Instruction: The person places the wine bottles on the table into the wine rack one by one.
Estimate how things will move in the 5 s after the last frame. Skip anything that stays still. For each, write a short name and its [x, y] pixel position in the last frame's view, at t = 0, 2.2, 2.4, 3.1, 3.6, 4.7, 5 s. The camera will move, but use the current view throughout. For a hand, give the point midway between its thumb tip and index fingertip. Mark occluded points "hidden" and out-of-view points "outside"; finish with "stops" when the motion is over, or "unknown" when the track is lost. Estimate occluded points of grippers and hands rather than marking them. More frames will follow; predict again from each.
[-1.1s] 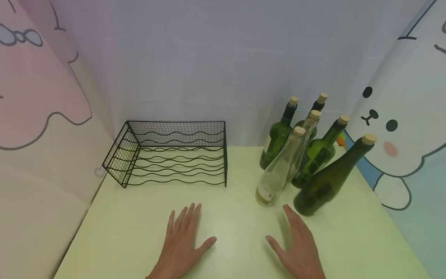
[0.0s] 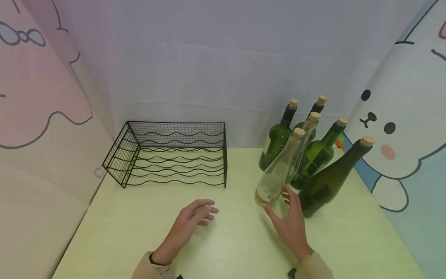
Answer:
clear glass wine bottle with cork: [277, 173] [249, 174] [246, 171] [242, 189] [236, 196] [228, 209] [226, 211]
left hand: [211, 204] [266, 214] [259, 203] [237, 185] [214, 189] [187, 214] [184, 218]
right hand: [272, 196] [243, 202] [244, 201] [259, 203] [266, 205] [260, 209] [257, 211]

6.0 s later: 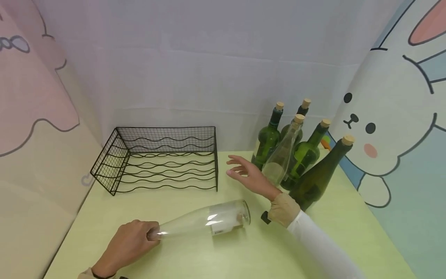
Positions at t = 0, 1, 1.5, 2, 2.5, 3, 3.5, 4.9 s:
clear glass wine bottle with cork: [199, 222] [173, 217] [172, 207] [171, 202] [176, 197] [186, 197] [195, 195] [204, 182]
left hand: [151, 240] [121, 254] [131, 247] [137, 243] [153, 237] [171, 237] [189, 235] [208, 209]
right hand: [228, 164] [214, 159] stops

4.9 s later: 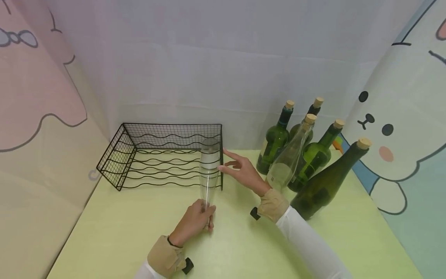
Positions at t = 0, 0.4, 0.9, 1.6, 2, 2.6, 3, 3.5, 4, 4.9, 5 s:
left hand: [212, 208] [209, 202] [209, 205] [210, 204] [209, 206] [208, 203] [208, 203] [208, 203] [200, 199] [181, 223] [190, 226]

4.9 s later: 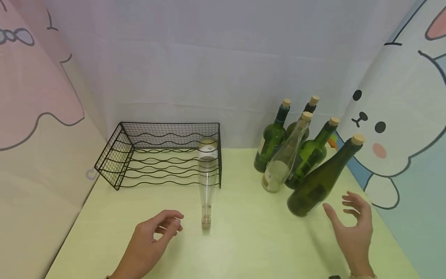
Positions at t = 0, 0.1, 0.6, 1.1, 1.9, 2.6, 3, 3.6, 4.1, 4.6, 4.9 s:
tall tapered dark green wine bottle: [321, 181] [321, 181] [321, 180] [312, 188] [252, 196] [243, 203] [240, 203] [237, 205] [236, 208] [234, 209] [232, 209]
left hand: [181, 220] [190, 223] [233, 247] [238, 232] [244, 238] [233, 203] [224, 202] [219, 208] [212, 222] [208, 222] [207, 223]
right hand: [334, 200] [328, 196] [304, 190] [294, 199] [265, 208] [264, 207] [264, 203] [263, 202] [262, 206] [258, 206] [255, 208]

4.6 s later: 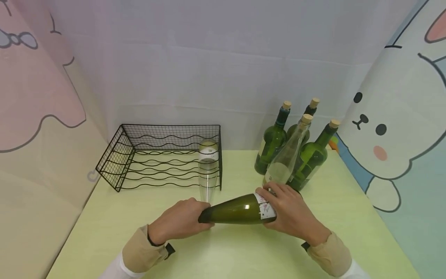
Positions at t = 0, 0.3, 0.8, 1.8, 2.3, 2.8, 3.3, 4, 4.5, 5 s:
tall tapered dark green wine bottle: [234, 211] [232, 212] [229, 211] [198, 215] [178, 216] [163, 217] [151, 215] [144, 214] [149, 208] [155, 200]
left hand: [208, 224] [208, 225] [206, 226] [169, 226] [148, 231] [132, 234] [118, 237] [113, 239] [119, 234] [135, 230]
right hand: [259, 208] [256, 210] [257, 209] [250, 176] [229, 163] [218, 156] stops

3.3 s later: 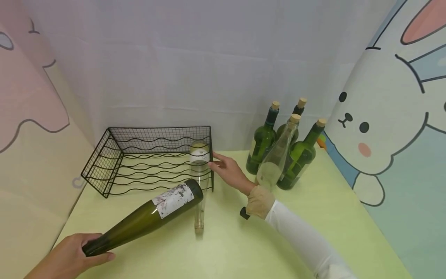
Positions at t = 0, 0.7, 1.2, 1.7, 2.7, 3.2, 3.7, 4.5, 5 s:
tall tapered dark green wine bottle: [141, 220] [134, 219] [139, 213] [146, 204] [162, 207] [168, 204] [170, 196] [172, 188] [172, 188]
left hand: [107, 244] [102, 247] [108, 242] [125, 236] [156, 244] [167, 239] [173, 227] [175, 217] [175, 216]

